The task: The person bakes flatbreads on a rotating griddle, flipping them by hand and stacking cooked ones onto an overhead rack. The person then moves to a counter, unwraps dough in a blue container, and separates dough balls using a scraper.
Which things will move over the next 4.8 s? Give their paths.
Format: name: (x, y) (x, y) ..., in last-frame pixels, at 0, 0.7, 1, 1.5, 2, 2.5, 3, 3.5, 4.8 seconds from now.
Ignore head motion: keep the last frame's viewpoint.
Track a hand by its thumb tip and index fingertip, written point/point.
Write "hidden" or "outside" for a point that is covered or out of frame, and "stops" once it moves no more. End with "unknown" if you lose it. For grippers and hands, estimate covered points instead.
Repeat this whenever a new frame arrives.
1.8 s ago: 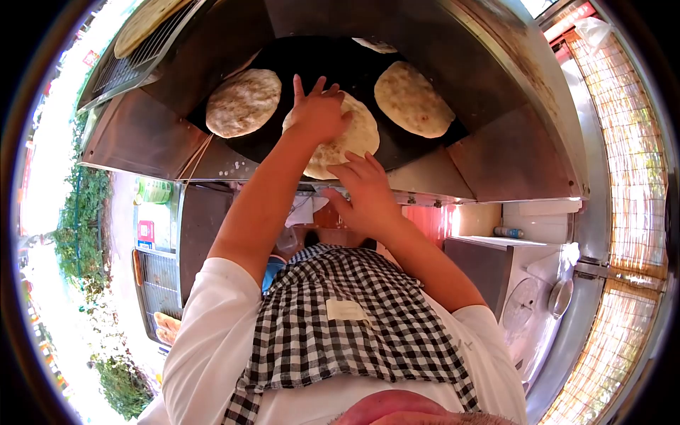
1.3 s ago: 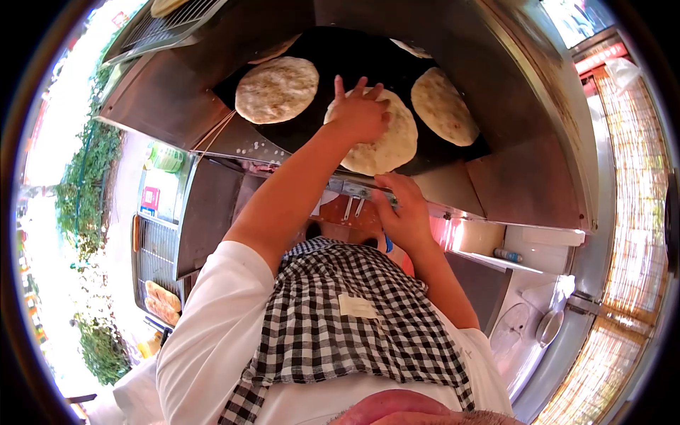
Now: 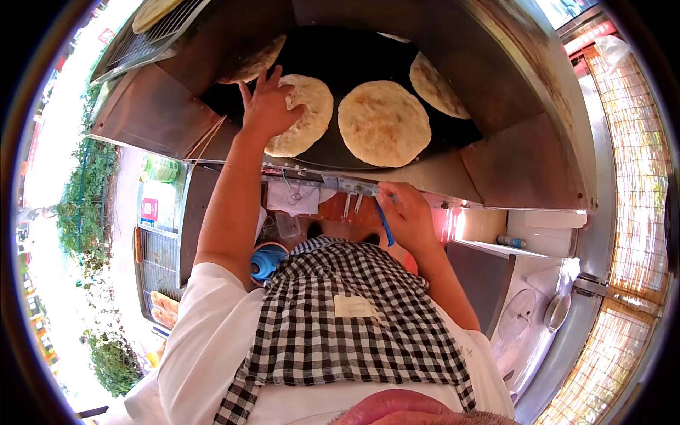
round flatbread: (292, 115) (296, 114) (293, 133) stops
round flatbread: (255, 62) (255, 62) (255, 62) (255, 62) (255, 62) (241, 91) (242, 130) (190, 178) outside
left hand: (286, 111)/(293, 89) (294, 130)/(304, 108) (272, 119)/(267, 109) (218, 140)/(210, 145) (229, 132)/(224, 130) (255, 116)/(255, 105) (254, 171)/(252, 158) (185, 116)/(185, 117) (125, 38)/(112, 31)
right hand: (382, 198)/(383, 187) (368, 198)/(369, 188) (371, 198)/(372, 187) (363, 199)/(364, 188) (366, 209)/(367, 201) (369, 217)/(371, 208) (364, 216)/(366, 208) (341, 222)/(342, 213) (333, 221)/(336, 210)

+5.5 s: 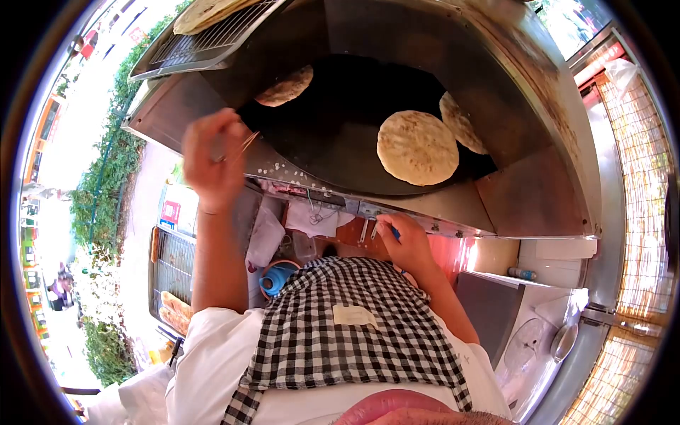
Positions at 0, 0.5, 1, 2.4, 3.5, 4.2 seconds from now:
round flatbread: (286, 87) (286, 87) (285, 93) (356, 153) outside (193, 19)
left hand: (233, 123)/(227, 113) (298, 140)/(293, 123) (301, 117)/(287, 105) (353, 198)/(357, 181) (146, 22)/(135, 32) (143, 18)/(141, 27)
right hand: (381, 227)/(382, 220) (387, 234)/(388, 225) (392, 237)/(393, 228) (394, 246)/(396, 237) (383, 237)/(383, 231) (364, 230)/(366, 221)

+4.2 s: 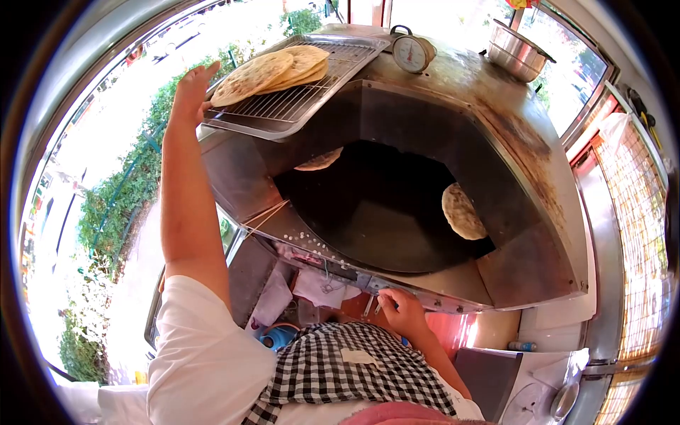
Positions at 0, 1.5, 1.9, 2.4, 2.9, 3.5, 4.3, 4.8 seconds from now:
round flatbread: (252, 78) (290, 76) stops
round flatbread: (319, 160) (319, 160) (319, 173) (320, 176) (395, 221) (410, 229) (451, 230) (451, 230)
left hand: (216, 61)/(207, 67) (324, 203)/(323, 188) (329, 202)/(322, 187) (339, 180)/(326, 170) (367, 225)/(371, 210) (391, 241)/(391, 220) (340, 240)/(337, 225) (332, 240)/(329, 225)
right hand: (381, 299)/(383, 292) (385, 298)/(385, 293) (390, 305)/(390, 299) (401, 315)/(403, 308) (409, 313)/(410, 307) (407, 312)/(408, 306) (413, 318)/(413, 311) (409, 320)/(411, 312)

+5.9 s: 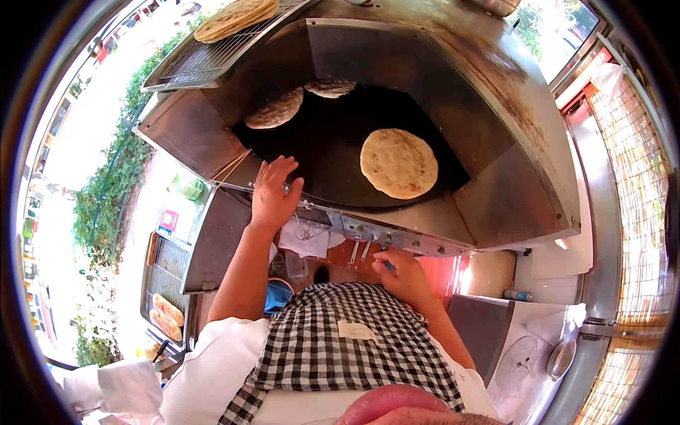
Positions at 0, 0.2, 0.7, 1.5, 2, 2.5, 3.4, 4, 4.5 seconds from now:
round flatbread: (275, 109) (275, 109) (275, 109) (273, 119) (316, 160) (363, 165) (372, 165) (368, 160) (405, 163)
left hand: (298, 181)/(295, 165) (302, 182)/(299, 166) (307, 185)/(300, 169) (304, 124)/(292, 118) (312, 170)/(310, 160) (341, 161)/(342, 146) (352, 172)/(351, 149) (367, 157)/(373, 137) (383, 149)/(395, 136)
right hand: (377, 266)/(378, 257) (379, 269)/(381, 261) (390, 281)/(391, 274) (369, 272)/(373, 267) (366, 262)/(370, 257) (375, 265)/(378, 261) stops

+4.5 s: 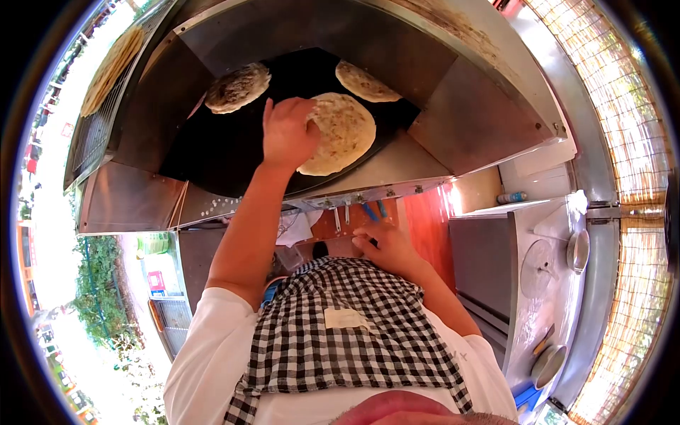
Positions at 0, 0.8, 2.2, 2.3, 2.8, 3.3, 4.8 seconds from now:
round flatbread: (331, 133) (329, 113) stops
round flatbread: (237, 88) (237, 88) (254, 170) (251, 169) (218, 172) (153, 225) (95, 74)
left hand: (308, 121)/(315, 102) (201, 162)/(198, 159) (258, 204)/(259, 199) (251, 199)/(252, 196) (160, 163)/(158, 158) (115, 244)/(110, 238) (63, 102)/(71, 103)
right hand: (358, 242)/(359, 235) (349, 237)/(350, 231) (340, 245)/(342, 236) (341, 248)/(343, 239) (338, 254)/(339, 247) (287, 185)/(284, 172) unknown

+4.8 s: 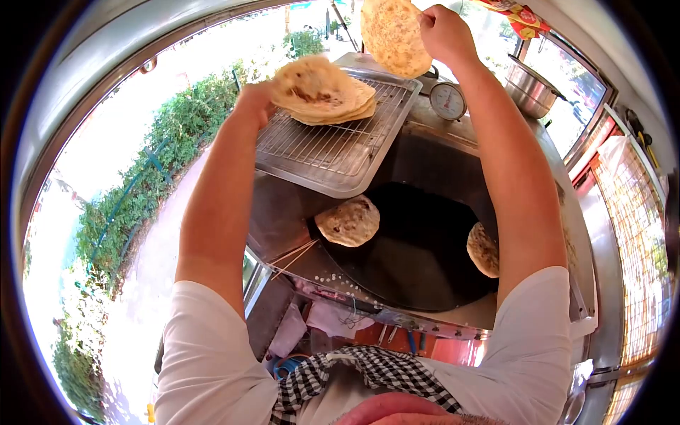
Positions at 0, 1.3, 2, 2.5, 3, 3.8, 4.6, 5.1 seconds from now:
round flatbread: (395, 35) (327, 83) (341, 85) (339, 89) (352, 103) (393, 151) stops
round flatbread: (314, 86) (331, 97) (342, 101) (339, 107) hidden hidden hidden hidden
round flatbread: (347, 220) (347, 220) (347, 220) (347, 220) (347, 220) (379, 253) (386, 267) (418, 217)
left hand: (279, 75)/(277, 84) (295, 93)/(286, 98) (320, 90)/(307, 96) (309, 102)/(298, 104) (271, 117)/(274, 97) (376, 285)/(376, 270) (384, 303)/(390, 294) (416, 183)/(411, 184)
right hand: (416, 20)/(425, 16) (371, 84)/(374, 77) (387, 84)/(383, 84) (388, 93)/(385, 86) (440, 113)/(445, 105) (486, 300)/(486, 294) (482, 312)/(482, 307) (476, 312)/(475, 307)

